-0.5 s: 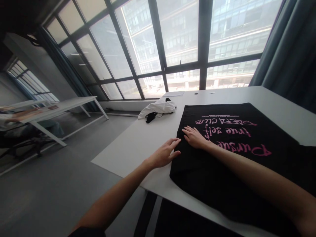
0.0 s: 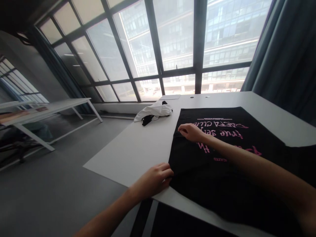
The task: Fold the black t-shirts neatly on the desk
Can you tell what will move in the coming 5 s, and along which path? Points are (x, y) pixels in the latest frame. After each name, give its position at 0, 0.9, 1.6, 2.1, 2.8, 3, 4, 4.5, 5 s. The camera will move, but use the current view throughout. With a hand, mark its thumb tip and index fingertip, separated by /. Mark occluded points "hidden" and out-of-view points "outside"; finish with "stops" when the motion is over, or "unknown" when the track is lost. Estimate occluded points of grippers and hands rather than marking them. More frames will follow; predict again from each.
left hand: (170, 179)/(173, 180) (175, 147)/(180, 145) (182, 142)/(183, 132) (187, 146)/(186, 135) (191, 172)/(198, 156) (192, 182)/(201, 164) (179, 136)/(182, 129) (186, 146)/(190, 136) (190, 147)/(188, 135)
right hand: (182, 133)/(180, 134) (194, 149)/(192, 150) (188, 143)/(184, 134) (190, 140)/(186, 133) (191, 142)/(185, 137) (191, 142)/(185, 137) (190, 144)/(185, 136) (191, 143)/(185, 137) (200, 131)/(194, 123)

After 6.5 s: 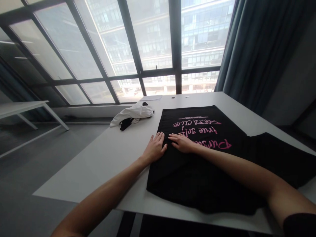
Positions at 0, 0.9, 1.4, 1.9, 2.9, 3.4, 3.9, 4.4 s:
black t-shirt with pink lettering: (198, 145) (198, 145) (198, 145) (200, 144) (200, 142) (210, 144) (220, 142) (212, 143)
left hand: (167, 145)/(166, 135) (178, 157)/(175, 141) (211, 143)/(207, 128) (251, 156)/(248, 144) (249, 157)/(249, 148) (250, 154)/(251, 147) (242, 134)/(244, 133) (244, 146)/(243, 134)
right hand: (172, 144)/(166, 138) (175, 137)/(170, 131) (226, 130)/(221, 126) (261, 131)/(260, 128) (282, 145)/(290, 145) (292, 138)/(289, 137) (259, 130)/(254, 126) (257, 128)/(251, 126)

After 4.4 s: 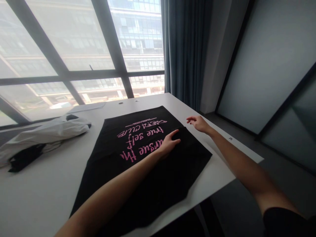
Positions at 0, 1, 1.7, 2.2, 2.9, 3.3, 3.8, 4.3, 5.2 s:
left hand: (181, 140)/(180, 129) (174, 141)/(177, 133) (190, 158)/(193, 154) (182, 144)/(187, 143) (172, 132)/(175, 130) (173, 128)/(177, 124) (187, 141)/(189, 133) (189, 145)/(190, 135) (189, 145)/(190, 136)

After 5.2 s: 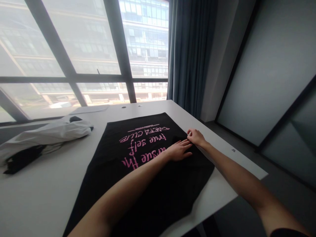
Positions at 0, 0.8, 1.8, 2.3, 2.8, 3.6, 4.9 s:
left hand: (192, 155)/(193, 145) (192, 152)/(193, 146) (202, 157)/(200, 154) (218, 194)/(222, 176) (219, 195)/(223, 177) (218, 194)/(222, 177) (218, 192)/(223, 177)
right hand: (189, 137)/(187, 135) (192, 136)/(187, 137) (183, 141)/(179, 136) (184, 135)/(181, 129) (197, 121)/(185, 128) (187, 137)/(188, 136) (192, 135)/(190, 135)

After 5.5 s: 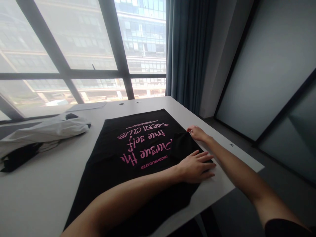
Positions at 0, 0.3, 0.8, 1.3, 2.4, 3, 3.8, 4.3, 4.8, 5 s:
black t-shirt with pink lettering: (145, 153) (144, 154) (145, 154) (145, 153) (144, 154) (144, 154) (151, 155) (146, 155) stops
left hand: (214, 173)/(217, 165) (194, 149)/(191, 143) (194, 151)/(190, 143) (194, 151)/(190, 143) (183, 142)/(182, 135) (186, 144)/(185, 137) stops
right hand: (191, 131)/(186, 133) (191, 130)/(186, 131) (191, 131)/(186, 131) (187, 132)/(186, 131) (189, 127)/(188, 129) (184, 133)/(180, 129) (189, 134)/(191, 137) (188, 134)/(189, 134) (189, 131)/(185, 131) (187, 131)/(187, 133)

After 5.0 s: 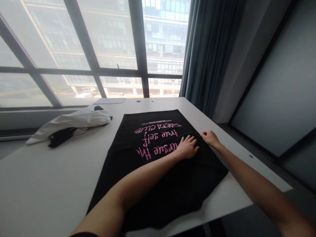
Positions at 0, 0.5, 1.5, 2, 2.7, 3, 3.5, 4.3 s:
black t-shirt with pink lettering: (159, 151) (158, 151) (162, 149) (164, 146) (165, 144) (164, 144) (160, 146) (159, 148)
left hand: (200, 148)/(198, 140) (189, 138)/(188, 134) (222, 133)/(224, 134) (217, 132)/(221, 133) (201, 127)/(205, 128) (196, 136)/(199, 134) (196, 137)/(199, 134) (199, 139)/(201, 134)
right hand: (200, 134)/(200, 136) (204, 132)/(202, 133) (223, 153)/(233, 143) (228, 154)/(227, 153) (236, 151)/(237, 142) (242, 147)/(243, 140) (215, 131)/(215, 133) (228, 145)/(233, 147)

